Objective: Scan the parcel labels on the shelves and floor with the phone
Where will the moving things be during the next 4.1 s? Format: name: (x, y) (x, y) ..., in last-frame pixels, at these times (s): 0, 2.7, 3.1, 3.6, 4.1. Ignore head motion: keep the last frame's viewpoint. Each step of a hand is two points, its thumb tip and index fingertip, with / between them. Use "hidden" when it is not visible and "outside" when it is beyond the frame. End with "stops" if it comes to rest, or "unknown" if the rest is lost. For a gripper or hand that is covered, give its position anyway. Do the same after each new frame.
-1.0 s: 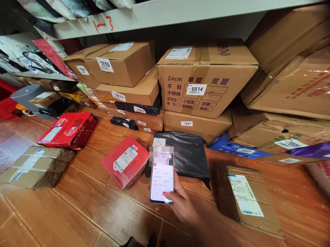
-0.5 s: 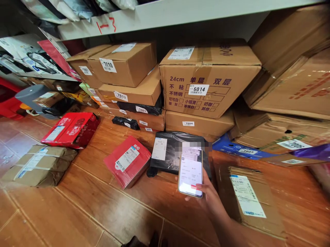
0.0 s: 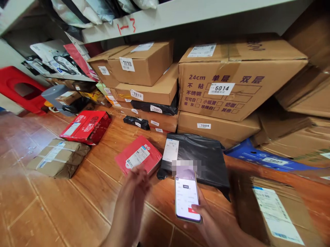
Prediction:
smartphone: (187, 193) (150, 195) (182, 183) (195, 184) (203, 186)
small flat red parcel with white label: (138, 157) (142, 169) (143, 169) (142, 169) (142, 165)
left hand: (139, 176)/(144, 167) (124, 186)/(120, 187) (132, 188)/(125, 188) (132, 187)/(125, 187) (133, 181)/(125, 181)
right hand: (189, 202)/(189, 182) (148, 211)/(158, 179) (178, 195)/(187, 168) (193, 194)/(199, 168) (203, 198)/(205, 172)

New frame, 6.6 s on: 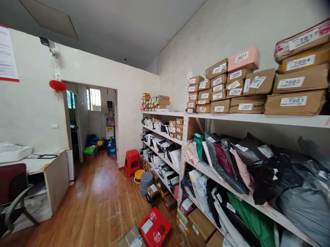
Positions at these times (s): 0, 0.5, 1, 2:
smartphone: hidden (146, 196) (127, 173) (114, 154)

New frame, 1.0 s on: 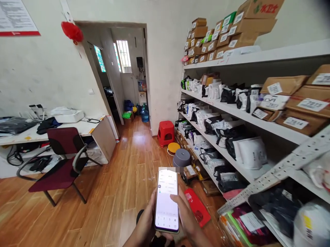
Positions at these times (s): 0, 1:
smartphone: (167, 200) (143, 138)
left hand: (155, 192)/(166, 188) (138, 133)/(143, 135)
right hand: (169, 194)/(165, 184) (141, 137)/(144, 136)

